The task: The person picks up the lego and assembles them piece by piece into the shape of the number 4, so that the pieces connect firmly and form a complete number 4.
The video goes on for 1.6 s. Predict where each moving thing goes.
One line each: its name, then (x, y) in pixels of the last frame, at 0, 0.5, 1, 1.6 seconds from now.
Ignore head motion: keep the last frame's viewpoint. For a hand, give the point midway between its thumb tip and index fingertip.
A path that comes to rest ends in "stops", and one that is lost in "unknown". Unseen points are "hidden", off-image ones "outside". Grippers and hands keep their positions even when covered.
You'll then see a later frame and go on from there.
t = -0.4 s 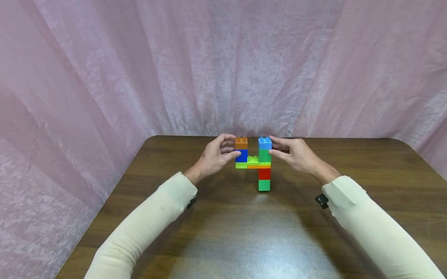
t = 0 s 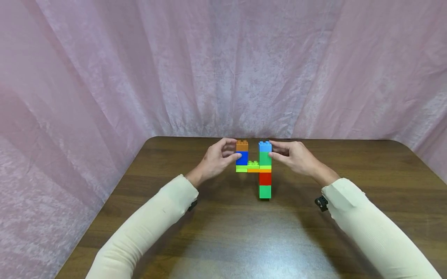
left hand: (237, 149) (237, 150) (240, 159) (240, 164)
right hand: (267, 148) (265, 151) (266, 154) (264, 161)

